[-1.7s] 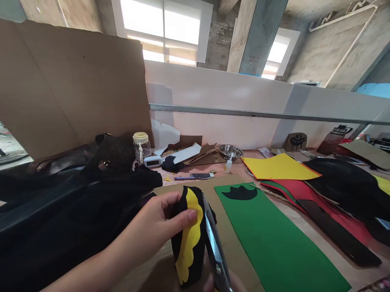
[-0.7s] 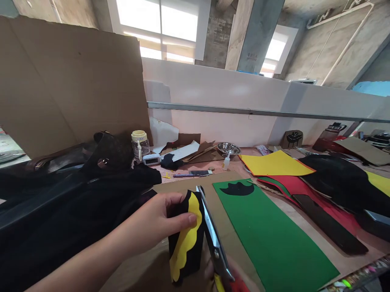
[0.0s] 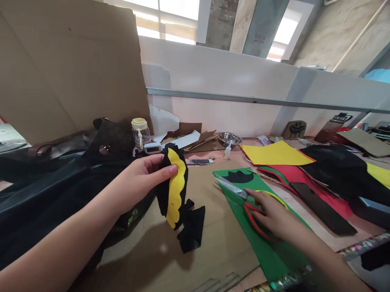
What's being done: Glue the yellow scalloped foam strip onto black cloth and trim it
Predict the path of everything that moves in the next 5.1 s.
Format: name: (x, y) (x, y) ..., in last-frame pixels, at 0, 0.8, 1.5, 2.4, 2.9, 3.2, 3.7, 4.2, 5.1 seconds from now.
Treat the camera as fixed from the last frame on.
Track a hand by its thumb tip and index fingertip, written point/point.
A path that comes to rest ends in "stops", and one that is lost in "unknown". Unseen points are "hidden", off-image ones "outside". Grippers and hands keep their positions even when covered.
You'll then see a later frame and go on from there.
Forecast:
black cloth piece with yellow scalloped foam strip: (174, 187) (158, 173) (192, 225) (193, 228) (194, 224) (194, 222) (191, 227) (190, 231) (197, 215)
black cloth offcut: (192, 228) (175, 169) (162, 165) (149, 160) (151, 163) (152, 164) (152, 164) hidden hidden
small crumpled black cloth scrap: (173, 150) (173, 150) (173, 150) (173, 150) (176, 150) (168, 135) (150, 154) (137, 155) hidden
left hand: (182, 166)/(182, 164) (165, 150)/(164, 148) (202, 208)/(203, 204) (137, 171)/(135, 164) (172, 155)/(171, 148) (164, 144)/(161, 138) (147, 167)/(147, 159) (142, 170)/(140, 163) (203, 247)/(200, 210)
right hand: (253, 209)/(244, 192) (168, 177)/(168, 174) (197, 189)/(202, 190) (209, 201)/(210, 203) (209, 202)/(208, 203) (209, 203)/(208, 204) (209, 201)/(209, 204) (209, 200)/(208, 203) (211, 227)/(200, 202)

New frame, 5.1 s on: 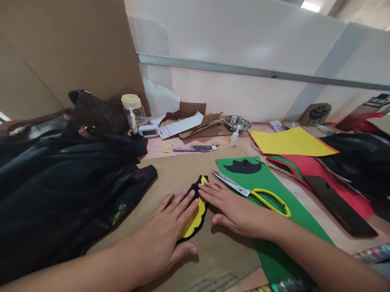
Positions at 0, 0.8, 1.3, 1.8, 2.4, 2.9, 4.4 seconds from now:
black cloth piece with yellow scalloped foam strip: (194, 211) (188, 198) stops
left hand: (199, 245)/(198, 203) (194, 270)/(206, 214) (193, 261)/(200, 209) (183, 220)/(193, 198) (183, 220)/(194, 199) (183, 220)/(193, 199) (185, 226)/(186, 192)
right hand: (209, 223)/(199, 194) (212, 222)/(202, 191) (212, 211)/(205, 184) (209, 252)/(194, 206) (210, 221)/(202, 187) (210, 211)/(205, 182) (211, 216)/(206, 183)

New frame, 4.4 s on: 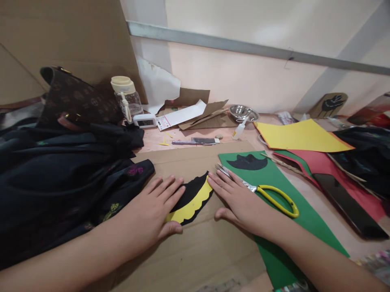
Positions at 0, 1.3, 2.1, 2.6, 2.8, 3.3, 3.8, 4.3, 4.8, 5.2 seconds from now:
left hand: (184, 226)/(185, 189) (193, 253)/(195, 224) (162, 257)/(171, 226) (173, 254)/(175, 226) (172, 249)/(174, 227) (173, 247)/(173, 224) (184, 247)/(185, 222) stops
right hand: (212, 214)/(207, 180) (208, 262)/(191, 207) (211, 226)/(203, 187) (211, 225)/(203, 187) (211, 222)/(204, 185) (211, 227)/(206, 188) (209, 246)/(197, 199) (212, 218)/(208, 181) (212, 218)/(206, 184) (209, 248)/(197, 199)

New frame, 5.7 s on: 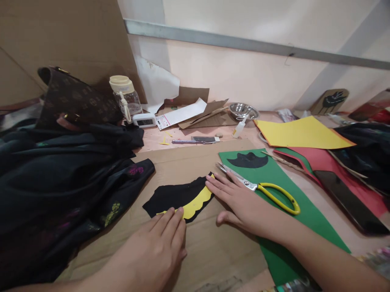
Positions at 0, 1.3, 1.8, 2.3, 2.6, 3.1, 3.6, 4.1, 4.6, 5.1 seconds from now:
black cloth piece with yellow scalloped foam strip: (182, 200) (189, 234) hidden (199, 202) (187, 192) (200, 210) (193, 202) (194, 201) (194, 203) (197, 196)
left hand: (185, 245)/(186, 221) (188, 209)/(207, 216) (187, 204)/(213, 186) (200, 196)/(195, 201) (185, 186)/(189, 181) (177, 202)/(181, 200) (214, 277)/(211, 229) (201, 257)/(187, 212) (195, 243)/(188, 210) (190, 203)/(189, 209)
right hand: (212, 221)/(203, 185) (187, 233)/(173, 203) (247, 268)/(216, 247) (204, 175)/(200, 173) (239, 202)/(225, 184) (227, 184)/(222, 168) (225, 226)/(212, 218) (225, 230)/(218, 224) (219, 229)/(211, 210) (216, 178)/(212, 177)

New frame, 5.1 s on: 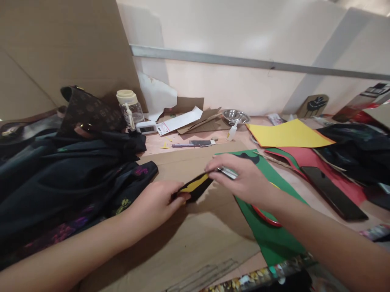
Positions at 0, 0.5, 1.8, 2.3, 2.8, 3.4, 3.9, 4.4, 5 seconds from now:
black cloth piece with yellow scalloped foam strip: (196, 187) (191, 204) (171, 114) (188, 136) (195, 139) stops
scissors with yellow and red handles: (247, 183) (245, 184) (232, 174) (221, 178) (222, 176) hidden hidden (222, 177) (222, 177)
left hand: (190, 196)/(189, 202) (194, 203)/(194, 192) (181, 101)/(180, 104) (203, 115)/(196, 120) (209, 129)/(200, 131) (209, 133)/(203, 131) (208, 134)/(205, 131) (211, 132)/(205, 131) (207, 134)/(206, 128)
right hand: (210, 171)/(207, 171) (254, 207)/(247, 194) (225, 171)/(212, 183) (210, 211)/(204, 186) (223, 205)/(210, 184) unknown

